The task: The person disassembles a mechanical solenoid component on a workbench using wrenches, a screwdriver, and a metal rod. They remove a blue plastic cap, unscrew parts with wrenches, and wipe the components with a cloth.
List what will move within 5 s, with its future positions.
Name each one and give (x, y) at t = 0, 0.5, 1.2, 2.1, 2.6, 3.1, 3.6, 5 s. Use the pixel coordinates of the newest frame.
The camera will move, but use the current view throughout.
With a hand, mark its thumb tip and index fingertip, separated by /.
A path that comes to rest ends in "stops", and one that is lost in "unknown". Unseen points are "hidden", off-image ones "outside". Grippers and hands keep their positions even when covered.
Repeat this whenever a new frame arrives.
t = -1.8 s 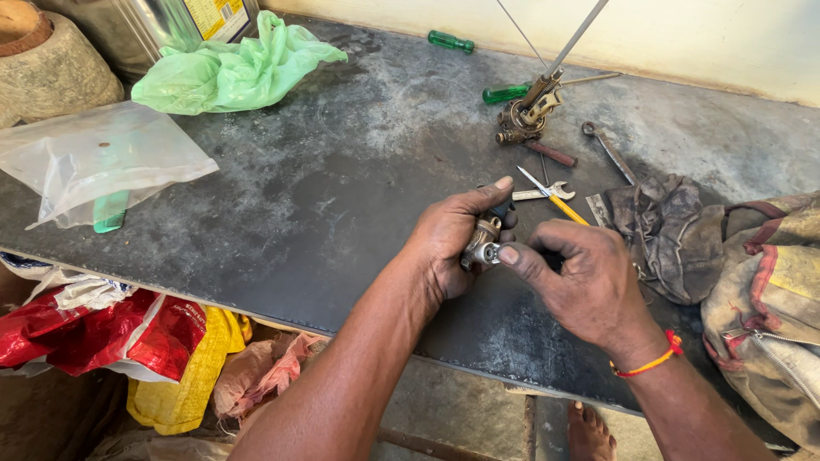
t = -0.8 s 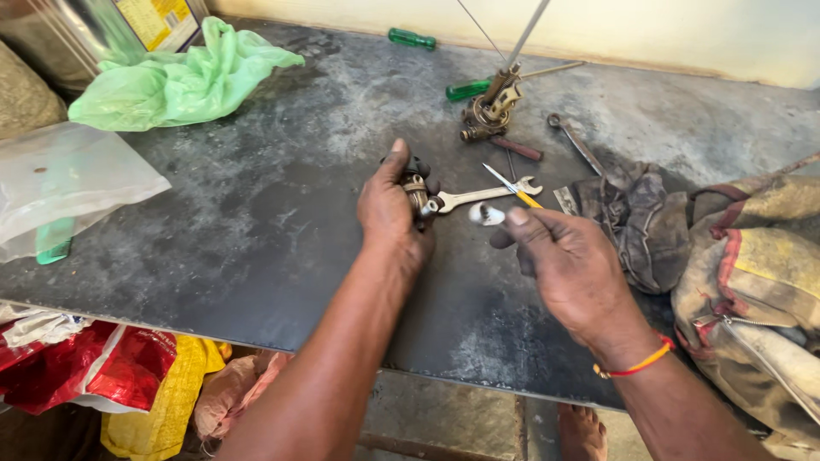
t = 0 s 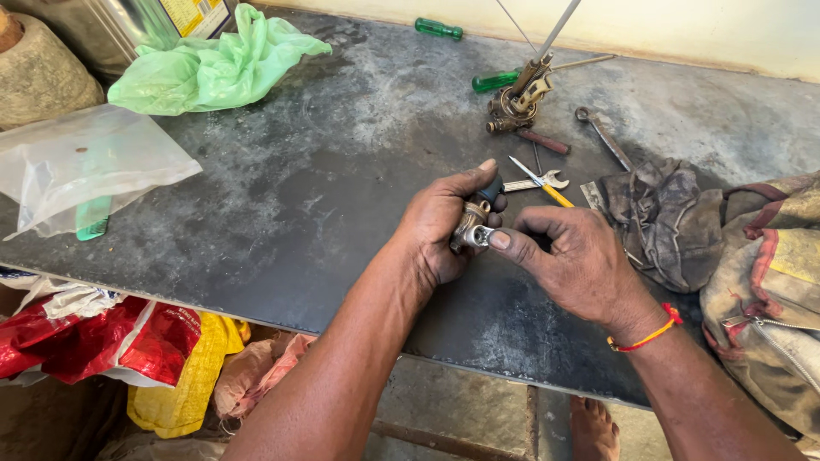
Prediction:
metal solenoid valve with blue cap: (475, 215) (442, 172) (477, 218) (453, 182) (413, 187) (426, 182) (415, 180) (439, 184)
long silver double ring wrench: (548, 252) (533, 266) (550, 252) (539, 262) (587, 245) stops
yellow-sleeved screwdriver rod: (561, 200) (561, 200) (561, 200) (561, 200) (561, 200) (546, 184) (518, 230) (519, 246)
left hand: (486, 163)/(493, 182) (434, 128)/(430, 136) (486, 165)/(494, 185) (444, 137)/(440, 145) (403, 134)/(415, 152) (419, 130)/(417, 144) (410, 128)/(408, 141) (428, 128)/(425, 138)
right hand: (495, 242)/(521, 254) (499, 226)/(485, 254) (496, 235)/(536, 249) (482, 227)/(515, 258) (534, 212)/(560, 208) (544, 198)/(549, 187) (512, 241)/(522, 227) (507, 257)/(523, 247)

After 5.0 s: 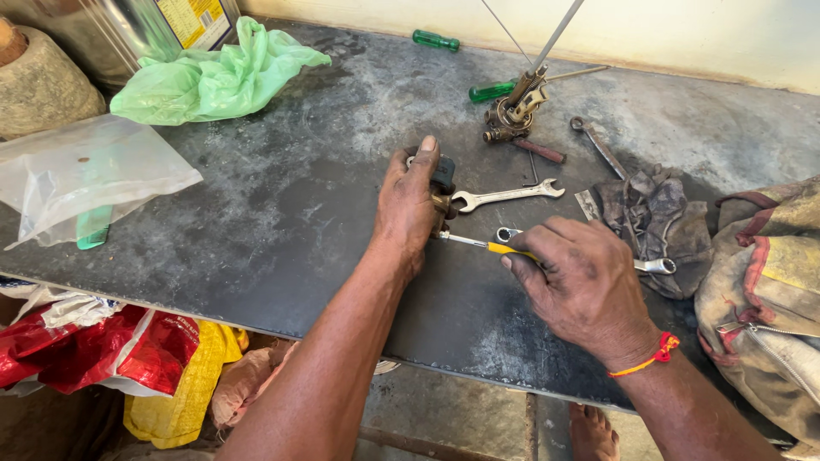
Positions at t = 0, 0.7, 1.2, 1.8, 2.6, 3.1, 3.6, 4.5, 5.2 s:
metal solenoid valve with blue cap: (439, 192) (440, 193) (398, 157) (422, 194) (440, 190) (446, 192) (454, 207) (447, 196) (475, 218)
long silver double ring wrench: (586, 252) (586, 252) (586, 252) (586, 252) (524, 304) (513, 317) (549, 291) (503, 338) (538, 301)
yellow-sleeved screwdriver rod: (518, 252) (513, 256) (539, 240) (547, 213) stops
left hand: (428, 138)/(425, 147) (429, 140)/(422, 154) (424, 139)/(397, 136) (409, 138)/(423, 159) (410, 144)/(414, 148) (416, 142)/(417, 145) (428, 137)/(455, 175) (421, 147)/(424, 147) (458, 144)/(478, 179)
right hand: (506, 264)/(522, 254) (499, 261)/(519, 257) (523, 252)/(547, 249) (530, 251)/(541, 229) (491, 250)/(486, 261) (485, 254)/(479, 268) (474, 265)/(494, 242) (508, 245)/(488, 272) (504, 251)/(507, 287)

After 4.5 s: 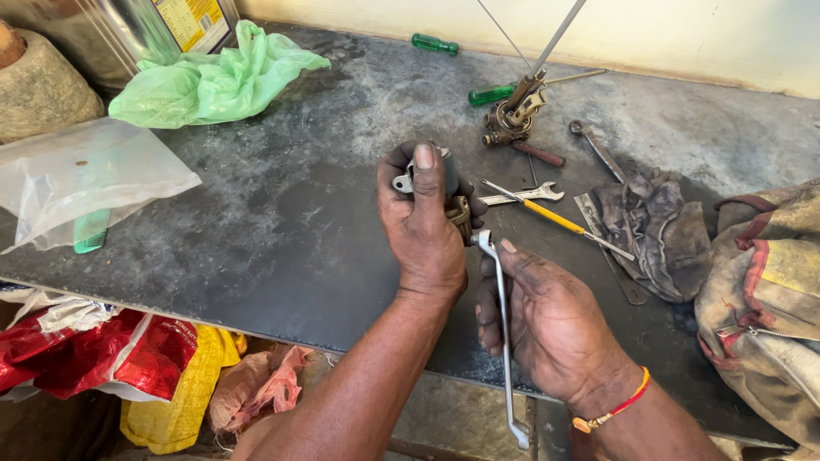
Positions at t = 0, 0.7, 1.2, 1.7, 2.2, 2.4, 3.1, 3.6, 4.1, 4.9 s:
metal solenoid valve with blue cap: (448, 199) (476, 220) (458, 197) (464, 198) (471, 212) (460, 205) (444, 205) (477, 222) (526, 233) (477, 215)
long silver double ring wrench: (505, 339) (540, 303) (507, 344) (496, 348) (551, 298) (541, 295) (543, 233) (562, 240) (572, 186) (571, 226)
left hand: (423, 150)/(425, 149) (459, 146)/(479, 182) (432, 151)/(438, 148) (440, 161)/(441, 147) (448, 141)/(471, 172) (433, 137)/(464, 169) (422, 142)/(452, 170) (452, 159)/(479, 184) (528, 198)/(524, 202) (454, 160)/(481, 189)
right hand: (510, 247)/(489, 273) (506, 253)/(508, 289) (518, 245)/(494, 270) (513, 247)/(488, 270) (497, 251)/(517, 282) (488, 292)/(486, 263) (590, 248)/(589, 220) (616, 206)/(592, 200) (526, 187)/(551, 133) (626, 195)/(601, 193)

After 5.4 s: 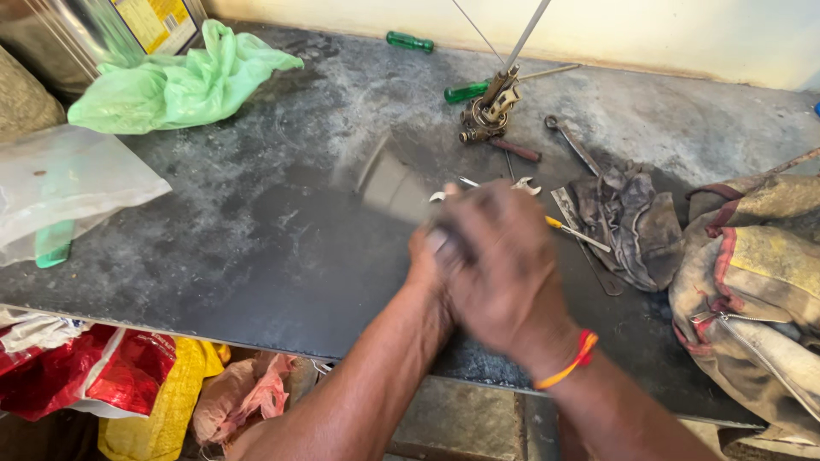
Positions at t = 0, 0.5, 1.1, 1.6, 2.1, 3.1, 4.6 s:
metal solenoid valve with blue cap: (438, 210) (421, 207) (433, 207) (444, 207) (468, 219) (457, 218) (472, 222)
long silver double ring wrench: (410, 195) (505, 312) (532, 306) (531, 313) (536, 263) (537, 264) (546, 253)
left hand: (452, 186)/(478, 201) (392, 161)/(424, 181) (417, 155)/(436, 177) (423, 154)/(443, 175) (445, 169)/(459, 177) (426, 170)/(451, 181) (452, 172)/(470, 177)
right hand: (432, 243)/(442, 215) (503, 321)/(466, 280) (510, 311)/(480, 283) (499, 298)/(495, 254) (485, 243)/(502, 260) (480, 250)/(499, 256) (493, 246)/(500, 233)

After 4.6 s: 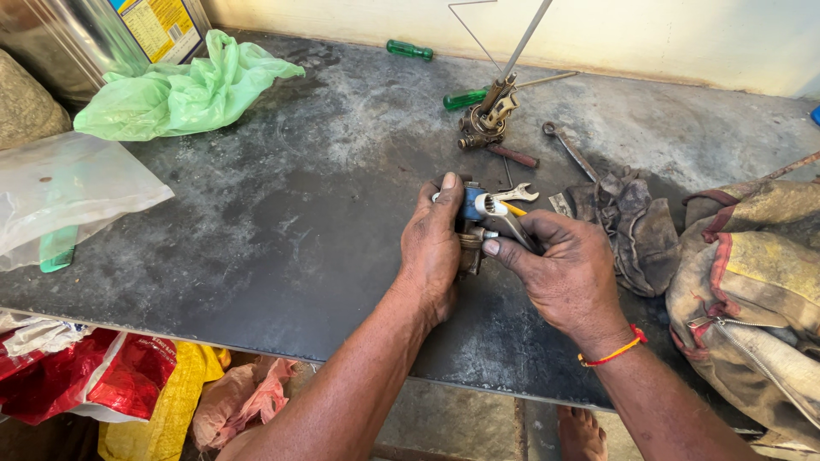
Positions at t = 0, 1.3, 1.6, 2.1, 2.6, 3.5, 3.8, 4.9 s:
metal solenoid valve with blue cap: (470, 225) (467, 223) (467, 224) (469, 227) (467, 225) (461, 246) (442, 223) (419, 208)
long silver double ring wrench: (543, 256) (538, 257) (539, 256) (539, 261) (536, 266) (556, 244) (532, 252) (467, 311)
left hand: (449, 175)/(468, 180) (450, 171)/(468, 178) (450, 172)/(471, 177) (443, 173)/(467, 177) (448, 175)/(469, 180) (461, 185)/(476, 219) (415, 163)/(441, 195) (396, 160)/(396, 172)
right hand: (490, 249)/(498, 236) (483, 237)/(493, 223) (485, 230)/(497, 218) (479, 235)/(494, 224) (476, 237)/(498, 244) (482, 269)/(522, 252) (477, 257)/(505, 229) (444, 293)/(443, 270)

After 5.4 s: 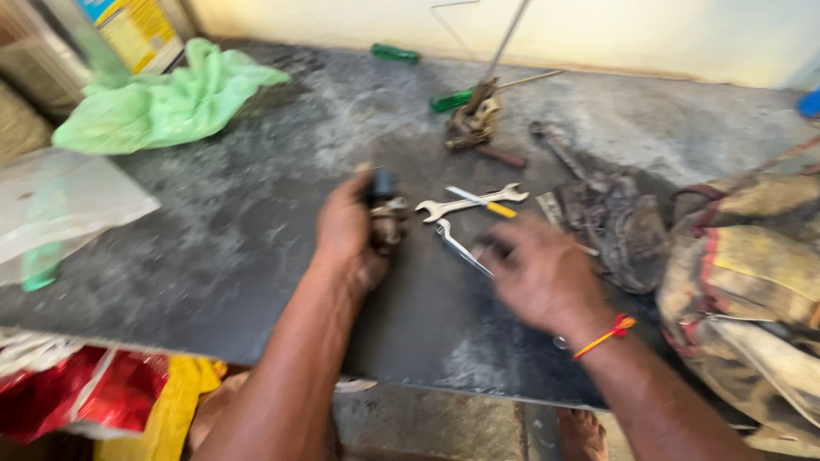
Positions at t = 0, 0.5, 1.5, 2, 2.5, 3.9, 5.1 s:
metal solenoid valve with blue cap: (384, 211) (383, 214) (408, 208) (409, 219) (415, 234) (417, 220) (421, 226)
yellow-sleeved screwdriver rod: (515, 215) (505, 220) (503, 249) (501, 246) (501, 252) (468, 250) (505, 243)
left hand: (364, 162)/(386, 183) (377, 169)/(384, 175) (396, 180)/(405, 175) (415, 208)/(383, 180) (432, 227)/(411, 201) (435, 214)/(424, 222) (437, 220)/(421, 231)
right hand: (484, 245)/(494, 228) (513, 229)/(518, 218) (505, 244)/(500, 252) (490, 254)/(497, 240) (503, 285)/(521, 263) (493, 268)/(495, 262) (515, 300)/(514, 275)

